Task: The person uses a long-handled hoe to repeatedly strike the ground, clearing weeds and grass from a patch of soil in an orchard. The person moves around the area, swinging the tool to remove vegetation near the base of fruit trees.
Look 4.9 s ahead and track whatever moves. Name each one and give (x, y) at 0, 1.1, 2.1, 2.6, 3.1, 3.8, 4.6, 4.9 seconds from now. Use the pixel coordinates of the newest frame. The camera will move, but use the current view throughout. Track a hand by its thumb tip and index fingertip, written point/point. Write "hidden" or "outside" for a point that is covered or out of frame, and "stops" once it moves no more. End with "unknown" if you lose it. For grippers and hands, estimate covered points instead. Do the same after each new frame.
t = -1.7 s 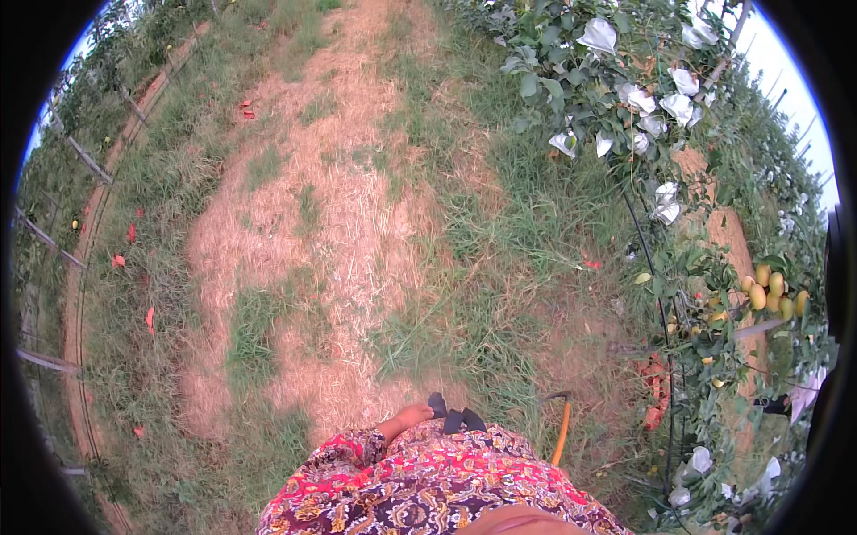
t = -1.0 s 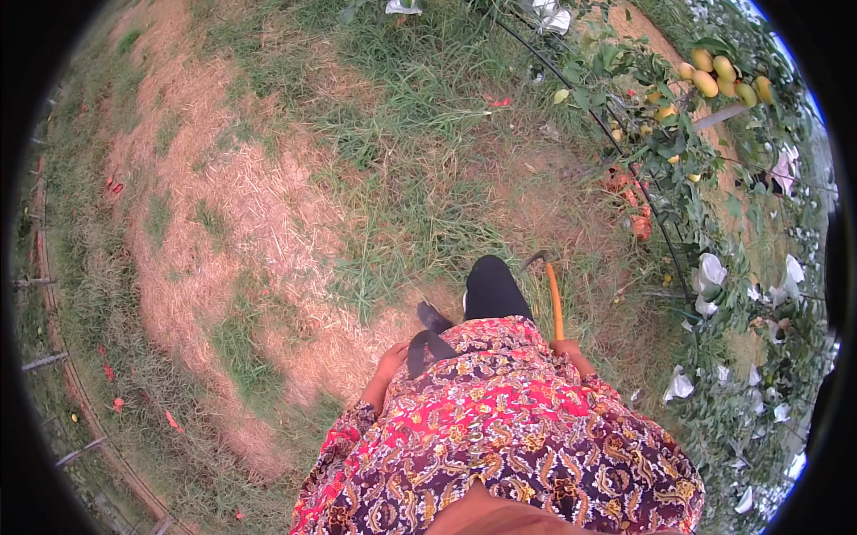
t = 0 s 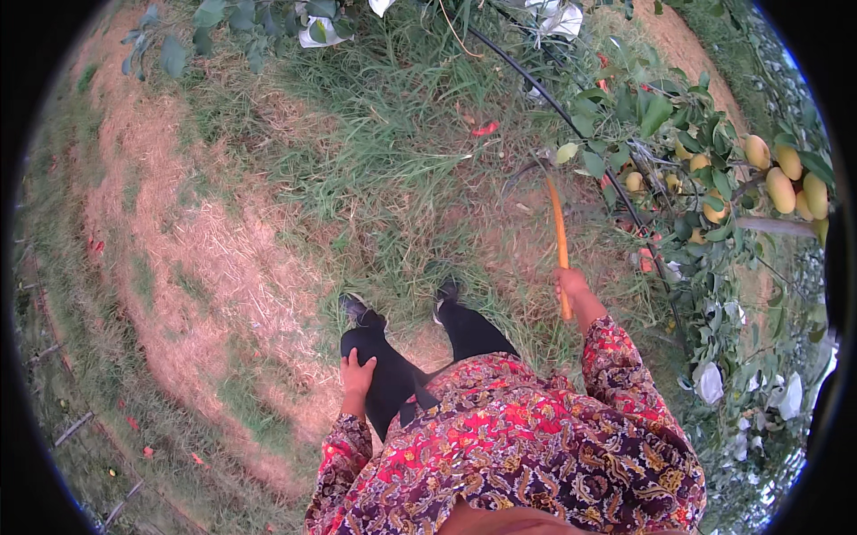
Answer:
wooden-handled hoe with curved blade: (561, 237) (529, 180) (402, 264) (469, 139) (509, 236) (529, 326) (471, 209) (427, 149)
left hand: (375, 359)/(352, 347) (363, 339)/(351, 336) (359, 339)/(350, 337) (357, 339)/(349, 337) (357, 340)/(349, 339) (357, 338)/(349, 337) (358, 344)/(351, 342) (359, 345)/(352, 343)
right hand: (555, 271)/(557, 275) (502, 193)/(506, 199) (393, 308)/(400, 307) (480, 205)/(487, 201) (525, 301)/(533, 294) (552, 386)/(559, 382) (482, 276)/(490, 268) (449, 197)/(458, 188)

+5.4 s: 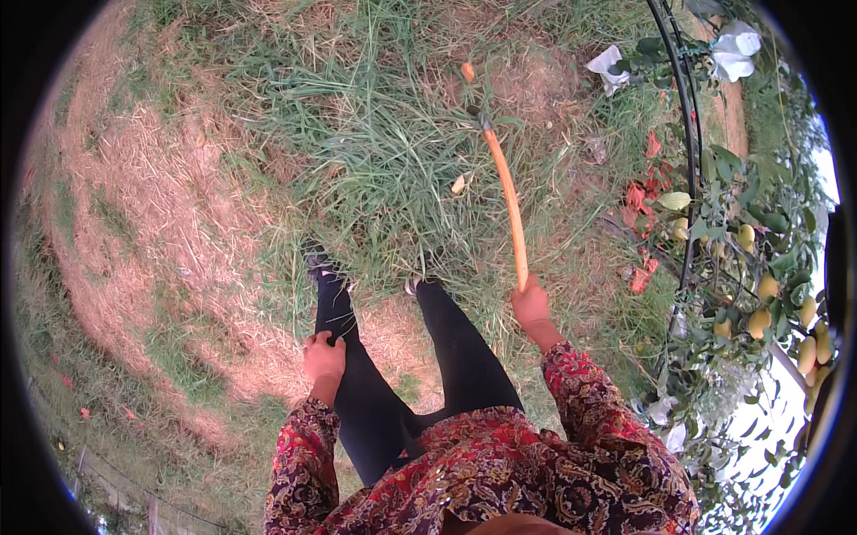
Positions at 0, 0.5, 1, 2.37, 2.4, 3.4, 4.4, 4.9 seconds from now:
wooden-handled hoe with curved blade: (513, 207) (530, 254) (550, 111) (569, 319) (587, 282) (503, 208) (521, 256) (576, 177)
left hand: (339, 344)/(327, 337) (340, 343)/(327, 335) (337, 338)/(324, 330) (335, 337)/(324, 329) (335, 336)/(324, 329) (334, 341)/(324, 334) (338, 344)/(320, 327) (350, 383)/(332, 362)
right hand: (518, 287)/(528, 278) (535, 318)/(546, 311) (539, 196)/(554, 189) (556, 385)/(563, 381) (559, 361)/(565, 359) (488, 294)/(497, 291) (538, 360)/(547, 352) (581, 258)/(590, 251)

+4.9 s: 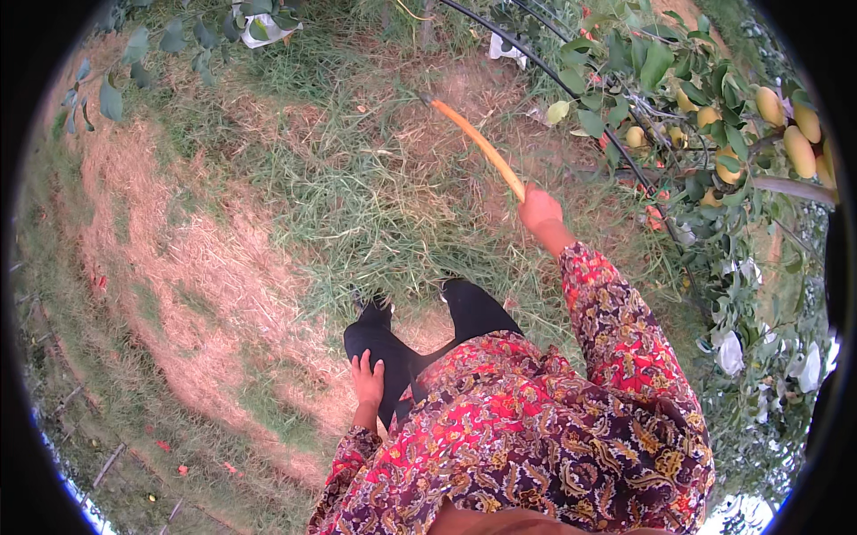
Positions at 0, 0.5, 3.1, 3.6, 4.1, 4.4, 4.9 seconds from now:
wooden-handled hoe with curved blade: (485, 147) (559, 164) (548, 127) (571, 338) (549, 417) (543, 321) (427, 241)
right hand: (525, 205)/(533, 196) (569, 216)/(575, 211) (559, 170)/(562, 168) (567, 389)/(570, 387) (515, 444)/(520, 445) (521, 389)/(530, 387) (451, 308)/(465, 301)

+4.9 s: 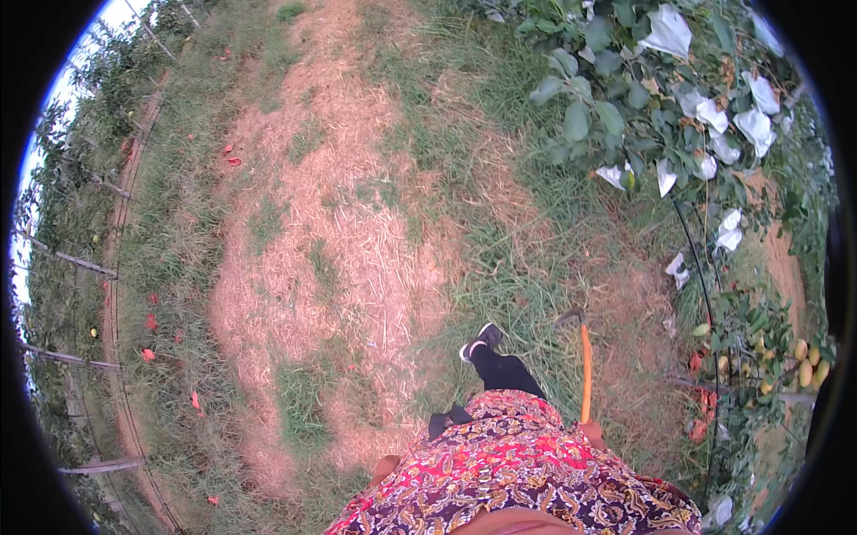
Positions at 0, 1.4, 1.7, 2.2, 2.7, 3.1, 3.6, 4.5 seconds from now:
wooden-handled hoe with curved blade: (587, 372) (553, 455) (570, 425) (630, 297) (619, 250) (596, 271) (603, 308) (590, 274)
left hand: (401, 459)/(399, 458) (413, 286)/(413, 287) (418, 289)/(415, 289) (430, 325)/(415, 305) (426, 341)/(414, 317) (423, 336)/(412, 319) (420, 322)/(415, 315) (412, 323)/(409, 319)
right hand: (574, 423)/(581, 425) (522, 443)/(515, 443) (538, 424)/(537, 427) (610, 308)/(610, 313) (616, 241)/(616, 244) (574, 282)/(576, 285) (571, 339)/(580, 343) (562, 303)/(572, 306)

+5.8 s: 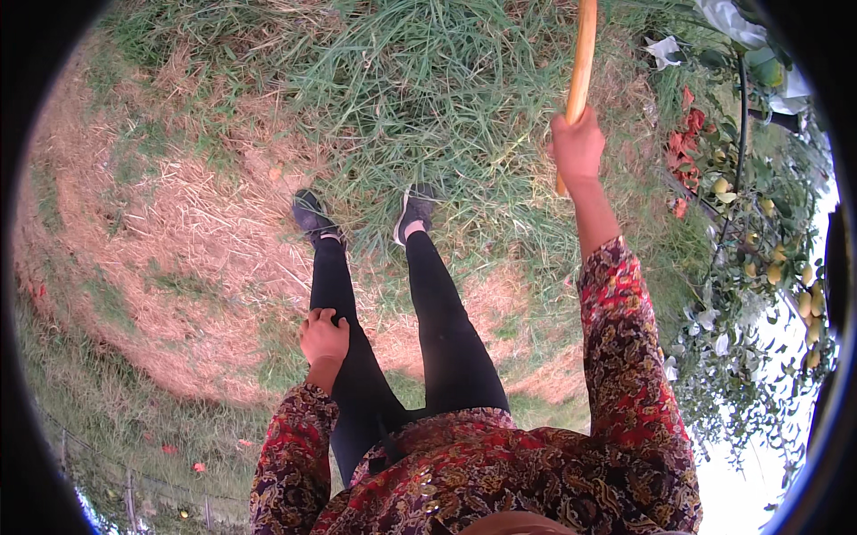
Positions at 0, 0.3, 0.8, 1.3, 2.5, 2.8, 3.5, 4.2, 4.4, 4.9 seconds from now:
wooden-handled hoe with curved blade: (583, 64) (544, 133) (558, 74) (499, 164) (503, 67) outside (490, 154) (581, 252) (580, 196) (653, 202)
right hand: (556, 119)/(569, 121) (545, 210)/(558, 207) (544, 174)/(557, 171) (493, 268)/(507, 259) (475, 170)/(486, 170) outside (481, 252)/(489, 250) (567, 326)/(575, 321) (570, 303)/(577, 298) (612, 209)/(613, 215)

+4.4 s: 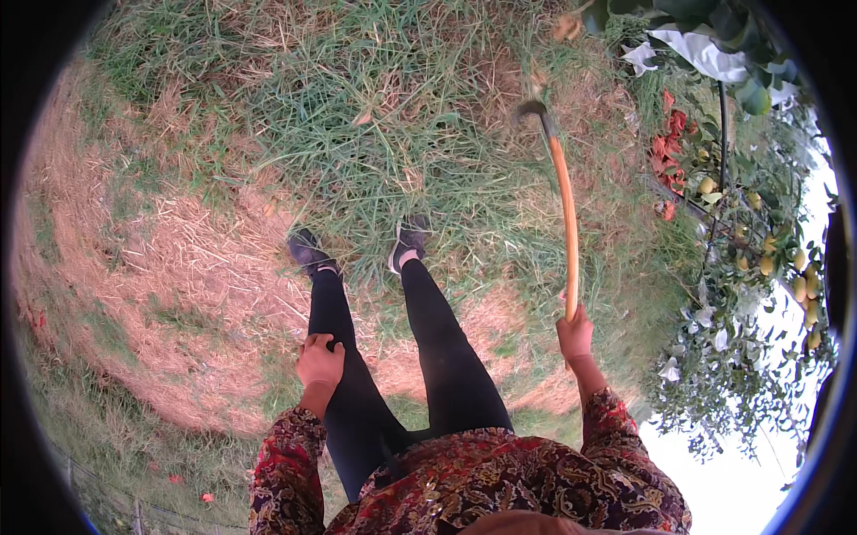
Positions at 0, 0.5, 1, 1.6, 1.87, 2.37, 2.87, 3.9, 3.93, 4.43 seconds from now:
wooden-handled hoe with curved blade: (569, 214) (641, 214) (321, 198) (548, 97) (236, 256) (576, 24) (548, 252) (449, 63) (470, 45) (578, 179)
right hand: (565, 320)/(572, 313) (600, 225)/(601, 231) (332, 270)/(339, 266) (501, 107)/(507, 117) (274, 307)/(278, 299) (543, 56)/(554, 61) (528, 334)/(535, 331) (454, 141)/(465, 140) (462, 118)/(473, 119) (571, 270)/(580, 266)

